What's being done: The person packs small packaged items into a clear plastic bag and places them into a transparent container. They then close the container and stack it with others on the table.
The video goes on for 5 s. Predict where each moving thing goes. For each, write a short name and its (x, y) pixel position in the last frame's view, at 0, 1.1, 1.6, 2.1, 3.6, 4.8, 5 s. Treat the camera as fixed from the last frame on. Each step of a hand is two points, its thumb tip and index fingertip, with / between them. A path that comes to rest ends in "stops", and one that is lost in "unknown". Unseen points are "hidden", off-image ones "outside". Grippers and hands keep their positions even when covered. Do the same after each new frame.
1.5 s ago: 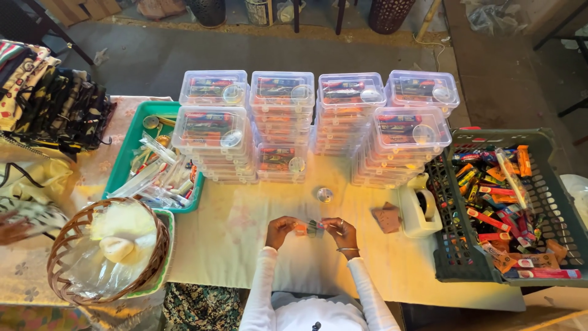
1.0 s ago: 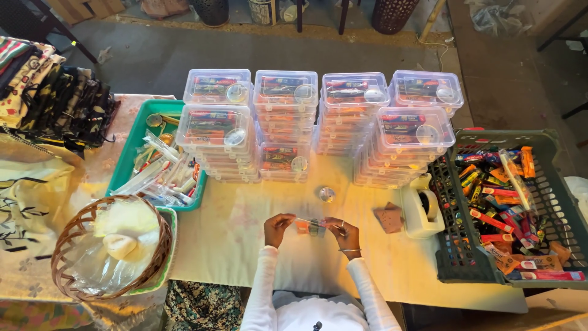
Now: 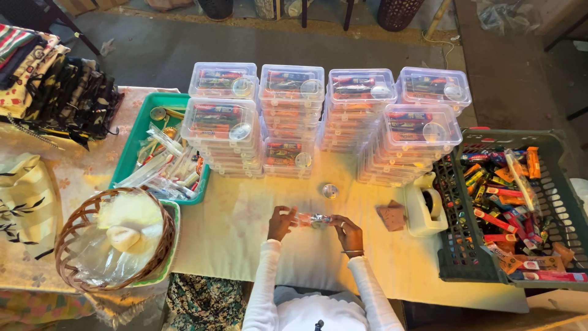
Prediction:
left hand: (294, 208)/(288, 212) (297, 219)/(297, 213) (295, 217)/(296, 213) (293, 222)/(298, 221) (316, 239)/(316, 219) (307, 242)/(310, 226) (309, 245)/(313, 227)
right hand: (334, 223)/(331, 221) (330, 223)/(335, 218) (329, 228)/(332, 221) (331, 226)/(331, 224) (412, 276)/(414, 271) (541, 306)/(513, 296) (558, 330)/(532, 314)

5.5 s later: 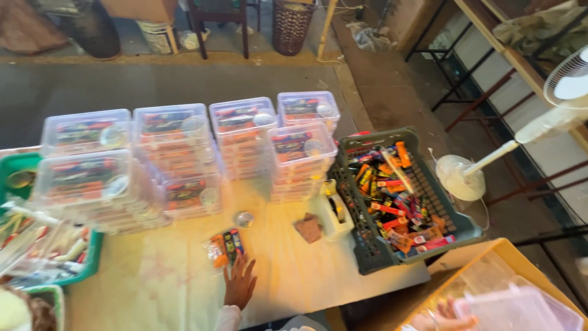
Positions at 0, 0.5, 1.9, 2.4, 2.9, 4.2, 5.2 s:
clear plastic bag of small packets: (225, 249) (225, 249) (225, 249) (225, 249) (225, 249) (243, 239) (249, 235)
transparent lidded container: (505, 313) (227, 227) (205, 247) (195, 247) (183, 249) (200, 245) (240, 246)
left hand: (256, 276)/(253, 258) (227, 239)/(220, 221) (164, 258)/(203, 225) (187, 248)/(188, 241) (183, 253)/(179, 249) (187, 253)/(191, 247) (224, 257)/(217, 268)
right hand: (472, 315)/(460, 298) (271, 227)/(264, 232) (256, 238)/(249, 247) (272, 233)/(271, 240) (247, 249)/(245, 257) (262, 240)/(267, 236) (281, 230)/(283, 224)

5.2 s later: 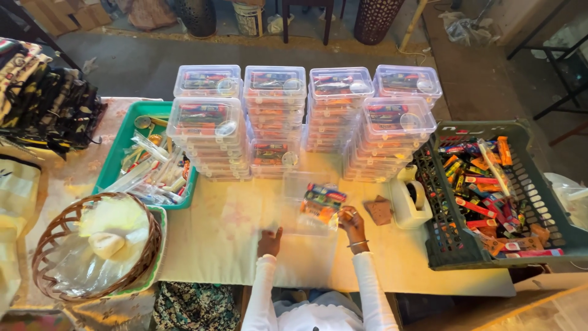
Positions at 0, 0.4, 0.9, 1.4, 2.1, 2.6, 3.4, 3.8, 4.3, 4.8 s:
clear plastic bag of small packets: (322, 203) (299, 221) (302, 221) (300, 224) (300, 227) (301, 229) (305, 230) stops
transparent lidded container: (308, 216) (308, 216) (302, 220) (301, 223) (302, 226) (303, 227) (306, 230) stops
small round clear jar: (314, 182) (314, 182) (314, 182) (314, 182) (314, 182) (314, 182) (314, 182) (321, 172) (329, 159) (337, 198)
left hand: (282, 229)/(274, 239) (280, 234)/(275, 227) (294, 235)/(294, 214) (290, 236)/(295, 217) (287, 230)/(294, 217) (289, 229)/(293, 215) (293, 234)/(300, 219) stops
right hand: (341, 212)/(344, 208) (316, 223)/(319, 219) (314, 222)/(316, 222) (312, 231)/(308, 214) (312, 235)/(304, 217) (308, 240)/(304, 215) (314, 241)/(313, 217) (331, 194)/(324, 180) (340, 188)/(345, 176) (349, 216)/(354, 216)

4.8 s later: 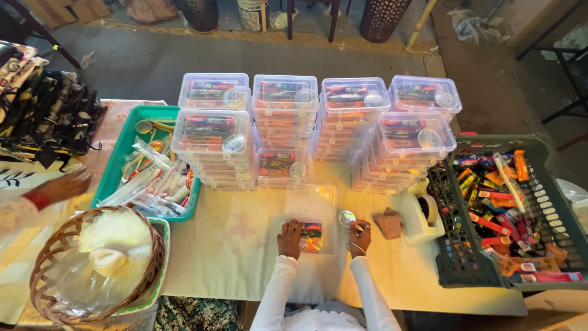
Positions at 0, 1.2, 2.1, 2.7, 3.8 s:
clear plastic bag of small packets: (310, 236) (301, 233) (302, 232) (300, 229) (302, 226)
transparent lidded container: (311, 235) (308, 231) (307, 228) stops
small round clear jar: (346, 218) (325, 239) hidden hidden (322, 231)
left hand: (295, 243)/(303, 225) (322, 246)/(321, 225) (320, 248)/(327, 232) (316, 241)/(323, 225) (303, 253)/(293, 255)
right hand: (352, 221)/(358, 221) (329, 234)/(332, 231) (323, 205)/(336, 197) (324, 207)/(329, 202) (327, 240)/(330, 224)

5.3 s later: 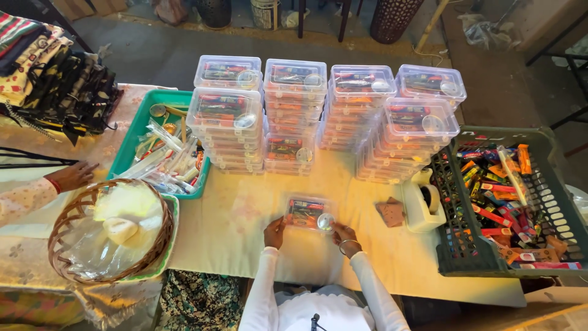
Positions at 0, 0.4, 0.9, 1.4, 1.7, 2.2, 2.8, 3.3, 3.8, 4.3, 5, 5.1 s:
clear plastic bag of small packets: (304, 213) (309, 202) (305, 146) (290, 139) (289, 150) stops
transparent lidded container: (309, 213) (314, 202) (309, 146) (294, 140) (294, 151) stops
small round clear jar: (325, 222) (332, 209) (326, 151) (310, 147) (310, 156) stops
left hand: (286, 221)/(284, 215) (277, 217)/(281, 217) (281, 220)/(282, 217) (281, 220)/(282, 217) (282, 224)/(283, 221) (283, 228)/(279, 220) (317, 234)/(301, 217) (335, 248)/(301, 223) stops
right hand: (331, 222)/(333, 228) (340, 210)/(340, 212) (334, 154)/(336, 155) (314, 157)/(320, 154) (336, 199)/(330, 199) (435, 246)/(437, 236) (463, 216)/(472, 197) (464, 205)/(464, 192) (447, 211)/(456, 202) (450, 188)/(459, 184) (478, 193)/(479, 180) (479, 191)/(480, 181)

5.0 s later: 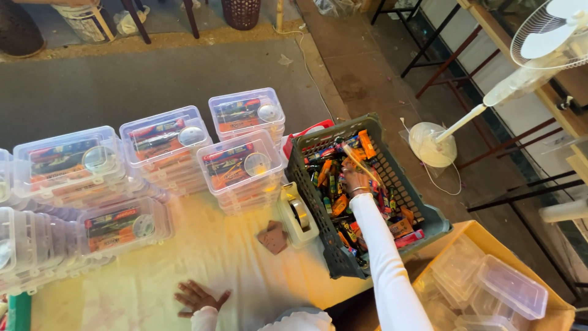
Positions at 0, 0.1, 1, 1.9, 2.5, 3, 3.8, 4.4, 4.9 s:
small orange packet: hidden hidden (301, 176) (182, 297) (211, 267) hidden hidden hidden hidden
small black packet: hidden hidden hidden (183, 277) (180, 251) stops
small blue and red packet: hidden hidden (300, 213) (205, 294) outside stops
left hand: (232, 291)/(186, 278) (233, 291)/(186, 279) (228, 283)/(182, 273) (184, 294)/(185, 285) (216, 266)/(207, 258) (164, 274)/(187, 257) (152, 286)/(184, 264) (142, 285)/(176, 260) (131, 291)/(167, 262)
right hand: (347, 181)/(344, 169) (347, 178)/(346, 169) (306, 192)/(314, 183) (207, 266)/(203, 246) (272, 248)/(275, 240) (172, 289)/(170, 269) (185, 272)/(189, 257) (170, 287)/(166, 270) (159, 296)/(158, 272)

